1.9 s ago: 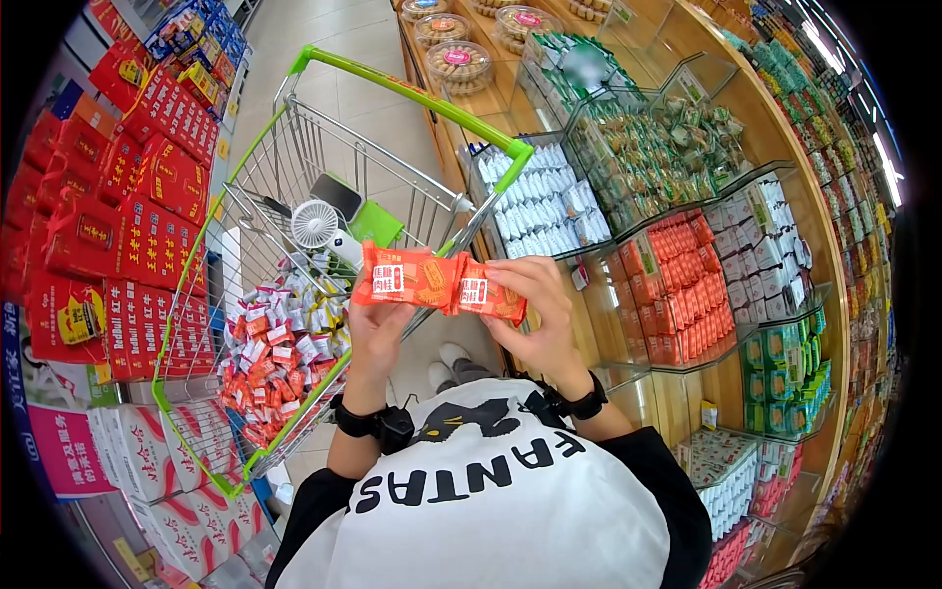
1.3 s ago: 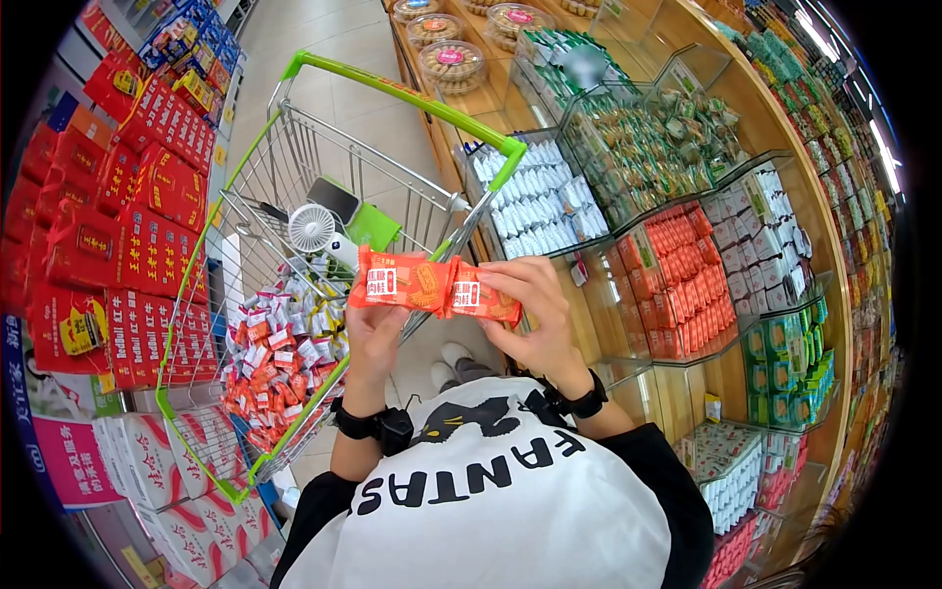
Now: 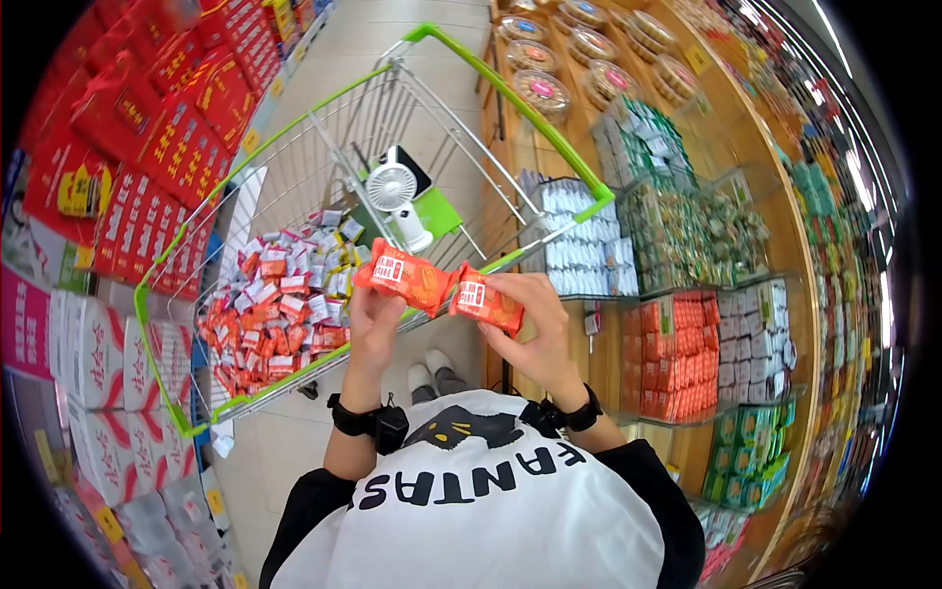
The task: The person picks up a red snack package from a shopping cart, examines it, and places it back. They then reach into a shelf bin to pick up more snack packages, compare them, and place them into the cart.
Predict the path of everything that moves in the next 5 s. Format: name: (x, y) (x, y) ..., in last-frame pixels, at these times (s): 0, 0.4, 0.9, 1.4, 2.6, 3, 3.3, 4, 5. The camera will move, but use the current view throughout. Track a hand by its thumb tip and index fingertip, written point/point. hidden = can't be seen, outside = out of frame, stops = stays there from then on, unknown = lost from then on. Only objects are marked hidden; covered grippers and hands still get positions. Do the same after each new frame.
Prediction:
red snack packet: (405, 275) (346, 316) (325, 335) (248, 325) (301, 371) (233, 342) hidden hidden hidden
red snack packet: (487, 302) (392, 317) (342, 348) (263, 323) (305, 369) (235, 337) hidden hidden hidden
left hand: (401, 296)/(380, 244) (362, 339)/(339, 306) (320, 346)/(324, 330) (247, 335)/(242, 318) (288, 374)/(281, 370) (222, 350)/(213, 340) (251, 364)/(241, 351) (334, 326)/(330, 316) (546, 322)/(553, 313)
right hand: (490, 320)/(493, 281) (399, 335)/(394, 292) (358, 363)/(339, 326) (271, 339)/(259, 309) (310, 357)/(304, 334) (260, 344)/(236, 301) (303, 335)/(281, 304) (362, 330)/(347, 318) (669, 358)/(671, 342)

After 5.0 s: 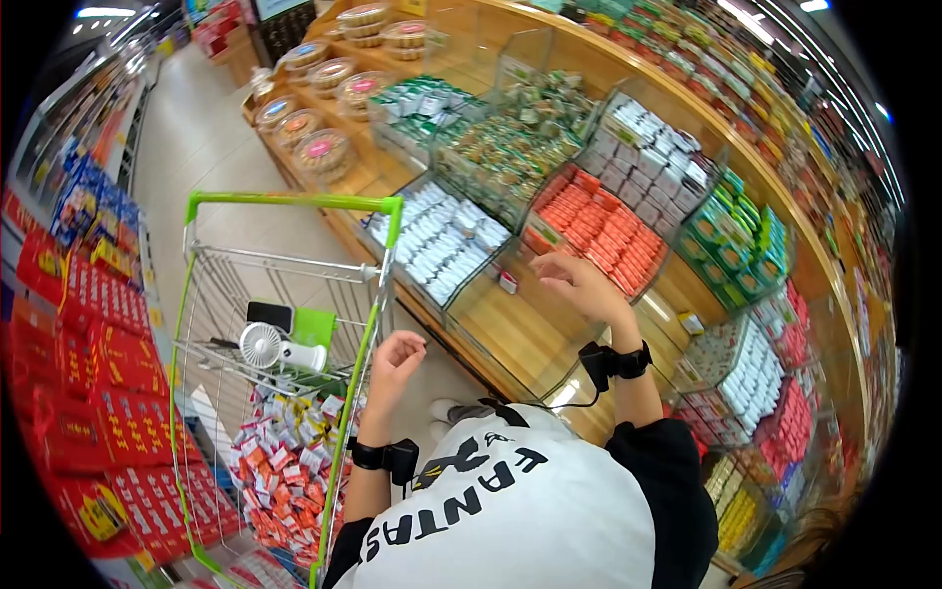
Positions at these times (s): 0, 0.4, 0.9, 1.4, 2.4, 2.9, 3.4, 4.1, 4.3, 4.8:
left hand: (422, 350)/(420, 338) (464, 330)/(466, 320) (482, 306)/(484, 300) (464, 321)/(463, 316) (484, 351)/(485, 347) (494, 322)/(497, 316) (495, 298)/(500, 295) (511, 297)/(516, 294) (508, 300)/(514, 297) (503, 302)/(508, 301)
right hand: (546, 279)/(538, 263) (618, 244)/(621, 234) (624, 210)/(628, 204) (651, 213)/(654, 208) (845, 163)/(846, 153) (655, 193)/(656, 192) (611, 188)/(610, 190) (605, 189)/(606, 187) (607, 190)/(607, 186) (620, 182)/(620, 174)

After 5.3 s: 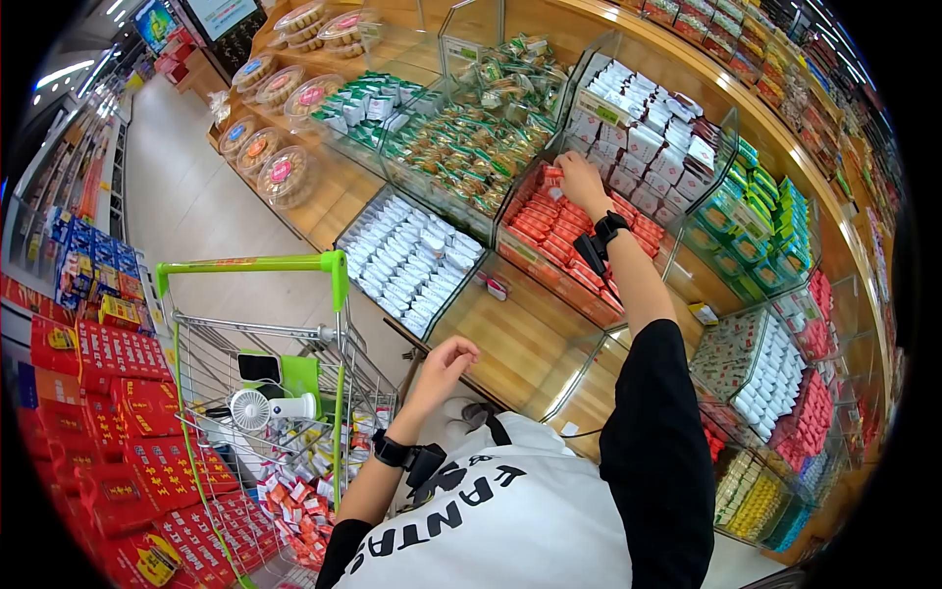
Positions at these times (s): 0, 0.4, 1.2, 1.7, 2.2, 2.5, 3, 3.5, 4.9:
red snack packet: hidden (546, 188) (550, 184) (495, 216) (378, 380) (343, 415) (288, 458) (277, 473) (289, 463)
red snack packet: hidden (552, 184) (554, 180) (513, 223) (402, 389) (381, 416) (363, 449) (338, 476) (331, 438)
left hand: (470, 353)/(476, 349) (468, 355)/(475, 350) (471, 348)/(475, 345) (449, 336)/(456, 324) (370, 387)/(368, 352) (348, 427)/(323, 396) (299, 464)/(262, 448) (292, 475)/(252, 468) (298, 468)/(259, 454)
right hand: (563, 171)/(559, 163) (554, 190)/(547, 174) (559, 189)/(546, 171) (503, 231)/(493, 199) (401, 392)/(371, 375) (382, 421)/(353, 410) (361, 457)/(339, 435) (348, 485)/(315, 462) (341, 463)/(314, 402)

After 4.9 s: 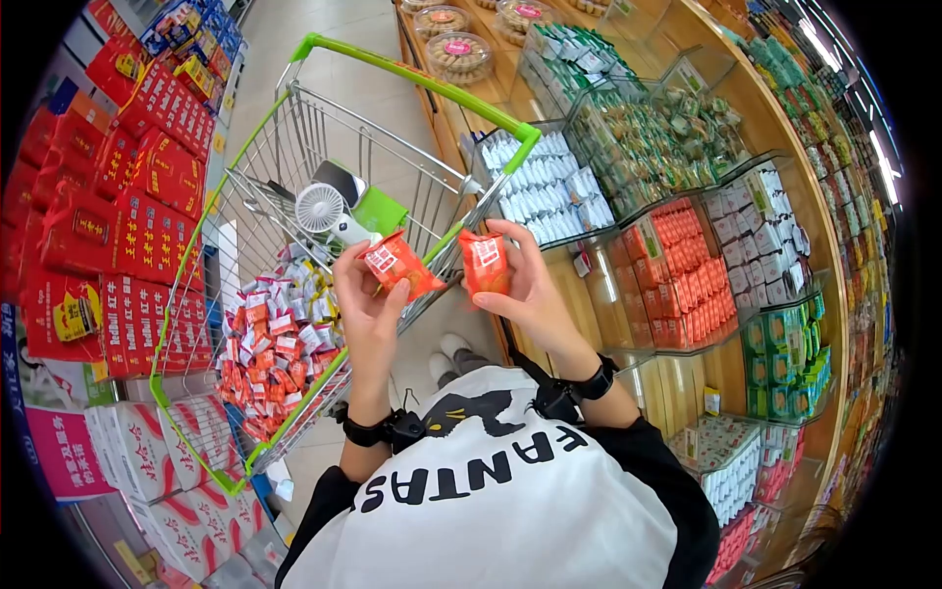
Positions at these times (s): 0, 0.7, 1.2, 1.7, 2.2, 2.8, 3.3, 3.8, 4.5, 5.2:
red snack packet: (399, 267) (417, 276) (389, 291) (340, 337) (295, 403) (305, 425) (214, 410) hidden hidden hidden
red snack packet: (484, 265) (469, 290) (423, 298) (362, 337) (307, 395) (307, 422) (215, 404) hidden hidden hidden
left hand: (408, 278)/(366, 237) (414, 278)/(398, 247) (382, 295)/(384, 269) (346, 342)/(331, 310) (292, 407)/(272, 390) (296, 436)/(298, 426) (221, 431)/(214, 427) (290, 451)/(284, 444) (299, 384)/(293, 371) (442, 300)/(446, 283)
right hand: (477, 296)/(491, 221) (475, 289)/(475, 232) (428, 307)/(427, 264) (362, 354)/(352, 307) (320, 399)/(299, 365) (295, 414)/(297, 391) (229, 397)/(222, 373) (312, 391)/(305, 388) (386, 325)/(369, 314) (585, 290)/(576, 266)

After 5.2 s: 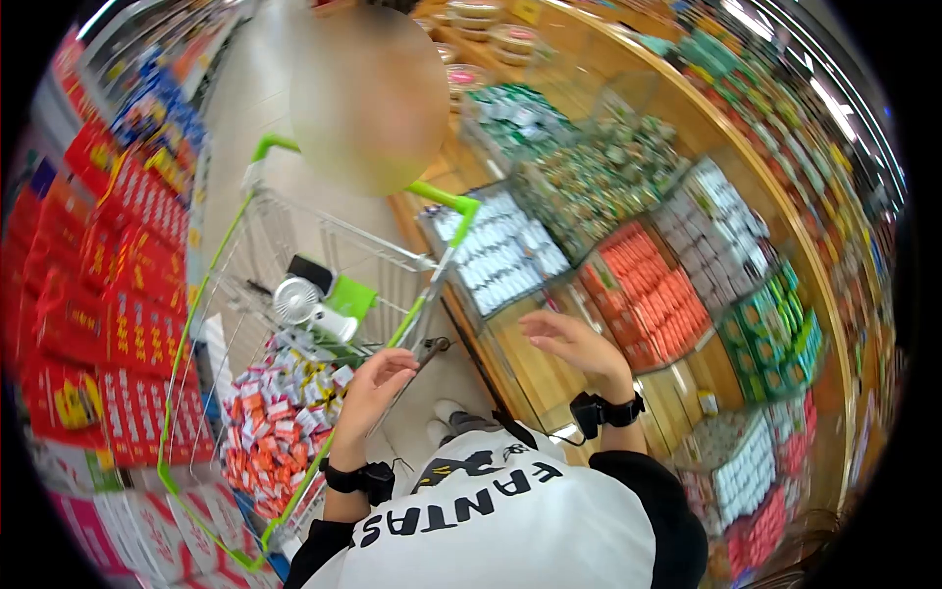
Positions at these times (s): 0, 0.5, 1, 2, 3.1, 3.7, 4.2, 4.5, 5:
pair of red snack packets: hidden hidden hidden hidden hidden (644, 309) (650, 313) (661, 300) (584, 317)
left hand: (410, 370)/(411, 354) (506, 328)/(510, 317) (565, 327)/(569, 322) (579, 337)/(583, 335) unknown
right hand: (535, 337)/(525, 317) (629, 307)/(629, 294) (659, 316)/(661, 308) (636, 305)/(637, 303) (638, 308)/(641, 307) (639, 306)/(640, 305) (659, 304)/(659, 301) (680, 293)/(680, 289) (603, 303)/(602, 297)

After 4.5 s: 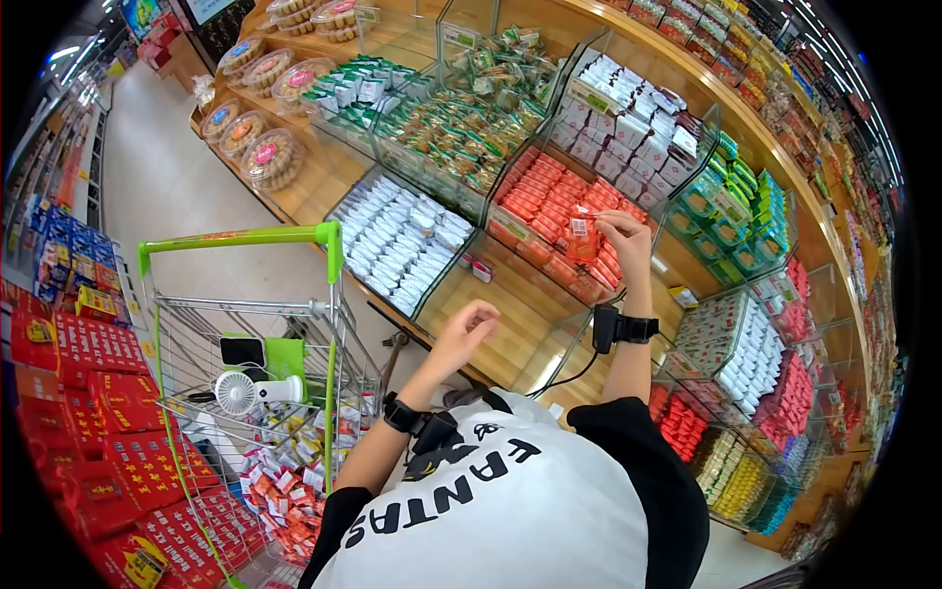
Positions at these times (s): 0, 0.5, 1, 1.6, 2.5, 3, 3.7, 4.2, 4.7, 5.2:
pair of red snack packets: (583, 236) (492, 305) (433, 292) (405, 313) (374, 368) (373, 368) (375, 359) stops
left hand: (492, 320)/(496, 311) (501, 332)/(474, 273) (441, 309)/(424, 271) (402, 344)/(388, 313) (370, 402)/(339, 359) (343, 391)/(320, 353) (333, 374)/(330, 369) (339, 373)/(332, 369) (333, 376)/(325, 373) (329, 372)/(330, 366)
right hand: (602, 220)/(601, 215) (505, 285)/(501, 279) (471, 300)/(459, 256) (426, 324)/(414, 304) (392, 339)/(377, 343) (399, 335)/(380, 334) (399, 338)/(383, 328) (400, 336)/(384, 326) (398, 340)/(382, 330) (407, 338)/(388, 329)

